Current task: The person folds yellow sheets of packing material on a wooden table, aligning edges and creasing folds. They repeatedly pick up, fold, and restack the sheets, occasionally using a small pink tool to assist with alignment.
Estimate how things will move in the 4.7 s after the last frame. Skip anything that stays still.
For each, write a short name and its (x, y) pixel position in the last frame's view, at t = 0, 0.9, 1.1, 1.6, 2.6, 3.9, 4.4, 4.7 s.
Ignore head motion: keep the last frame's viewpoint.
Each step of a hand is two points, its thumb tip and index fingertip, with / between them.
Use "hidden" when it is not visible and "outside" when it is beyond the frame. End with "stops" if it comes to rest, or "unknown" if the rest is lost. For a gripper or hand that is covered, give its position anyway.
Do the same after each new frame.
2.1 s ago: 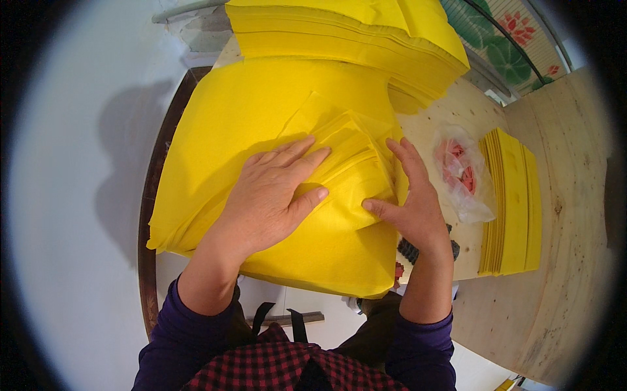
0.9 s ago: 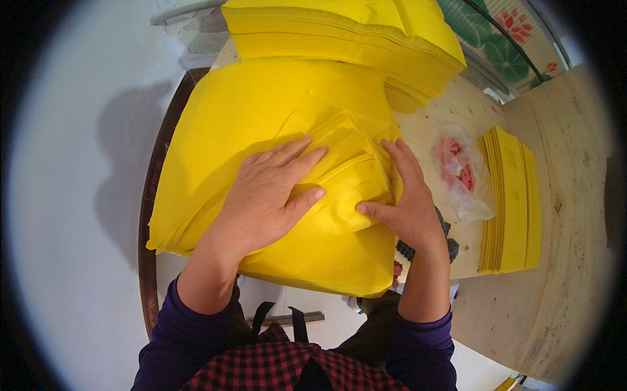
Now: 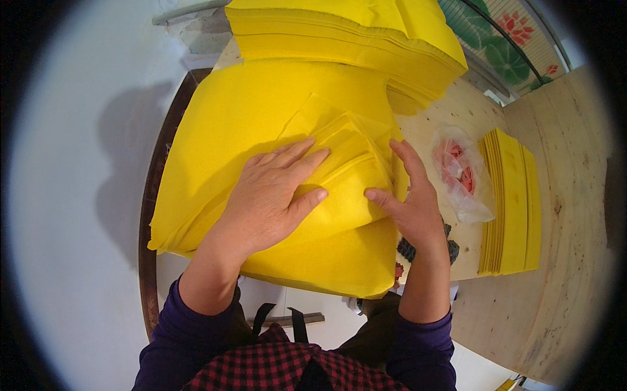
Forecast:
dark gray textured cloth: (423, 243) (423, 243) (423, 243) (423, 243) (421, 242) (443, 249) stops
right hand: (368, 196)/(395, 143) (376, 205)/(399, 145) (381, 193)/(402, 145) (366, 202)/(390, 149) (424, 215)/(431, 217) (376, 235)/(376, 220) (383, 218)/(386, 199) (376, 207)/(380, 178)

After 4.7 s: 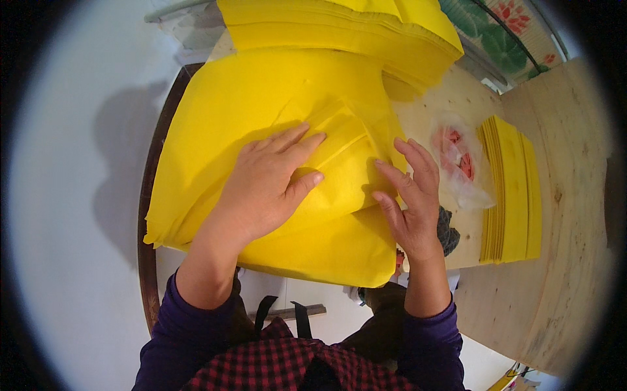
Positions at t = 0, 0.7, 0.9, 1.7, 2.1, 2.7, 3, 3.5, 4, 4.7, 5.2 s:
left hand: (313, 177)/(316, 135) (315, 177)/(313, 137) (316, 177)/(314, 136) (318, 178)/(315, 135) (321, 188)/(314, 137) (321, 188)/(314, 137) (320, 188)/(315, 137) (322, 187)/(317, 135) stops
right hand: (374, 194)/(378, 164) (370, 189)/(367, 163) (369, 188)/(364, 165) (370, 186)/(379, 154) (374, 183)/(391, 163) (374, 178)/(380, 166) (371, 175)/(380, 163) (372, 170)/(377, 163) (374, 170)/(378, 160) (377, 174)/(378, 164) (380, 174)/(380, 168)

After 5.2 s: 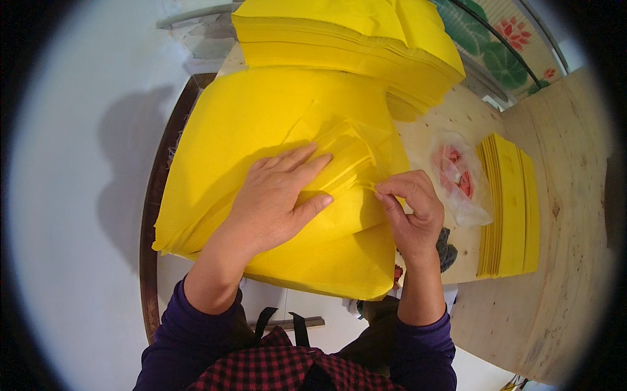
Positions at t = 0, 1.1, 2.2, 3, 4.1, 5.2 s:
stack of thin yellow sheets: (331, 185) (329, 185) (327, 185) (328, 186) (334, 193) (337, 198)
small pink paper strip: hidden hidden hidden (479, 177) (387, 271) (388, 275)
left hand: (327, 200)/(321, 156) (321, 199)/(320, 157) (316, 203)/(317, 156) (319, 199)/(317, 158) (324, 202)/(325, 156) (329, 212)/(332, 166)
right hand: (382, 193)/(382, 188) (442, 219)/(442, 217) (459, 178)/(465, 173) (481, 181)/(483, 179) (397, 277)/(395, 269) (405, 280)/(407, 270)

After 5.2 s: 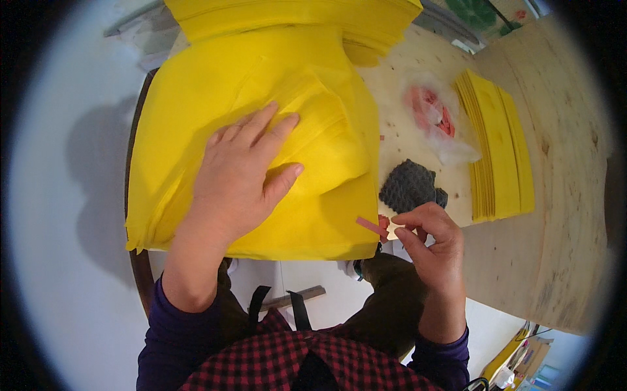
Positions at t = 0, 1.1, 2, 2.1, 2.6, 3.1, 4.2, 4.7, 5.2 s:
left hand: (293, 168)/(288, 118) (289, 160)/(284, 115) (289, 161)/(282, 115) (289, 161)/(282, 116) (292, 163)/(282, 115) (292, 164)/(280, 115) (288, 178)/(277, 118) (272, 172)/(273, 111) (285, 175)/(275, 114)
right hand: (394, 232)/(394, 219) (415, 165)/(423, 174) (395, 137)/(399, 139) (376, 132)/(384, 127) (352, 144)/(369, 121) (352, 151)/(368, 125) (370, 140)/(378, 119) outside/(367, 383) (383, 151)/(392, 122)

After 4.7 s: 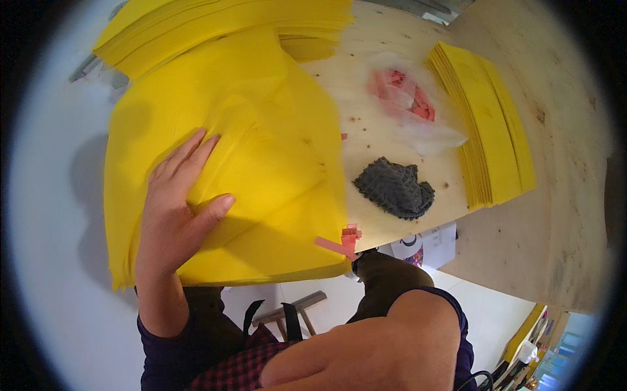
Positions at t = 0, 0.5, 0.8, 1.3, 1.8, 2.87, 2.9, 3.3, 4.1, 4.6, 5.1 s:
left hand: (222, 201)/(210, 137) (235, 203)/(215, 139) (240, 203)/(219, 138) (231, 191)/(219, 140) (229, 186)/(220, 135) (234, 195)/(218, 138) (234, 196)/(218, 138) (235, 195)/(217, 139) (237, 195)/(219, 139) (229, 189)/(218, 141) (230, 190)/(218, 141)
right hand: outside (323, 164)/(332, 123) (299, 165)/(317, 99) (304, 167)/(318, 97) (305, 170)/(322, 92) (304, 172)/(314, 96) (302, 173)/(313, 98) (302, 190)/(309, 99) (285, 188)/(304, 103) (302, 204)/(301, 106) (300, 183)/(309, 102)

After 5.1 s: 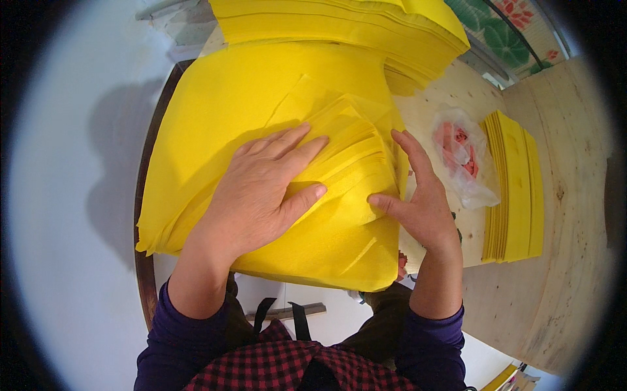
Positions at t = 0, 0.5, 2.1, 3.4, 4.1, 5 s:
right hand: (372, 202)/(397, 135) (376, 186)/(399, 133) (371, 193)/(391, 139) (390, 172)/(403, 166) (366, 210)/(395, 140) (371, 209)/(394, 142)

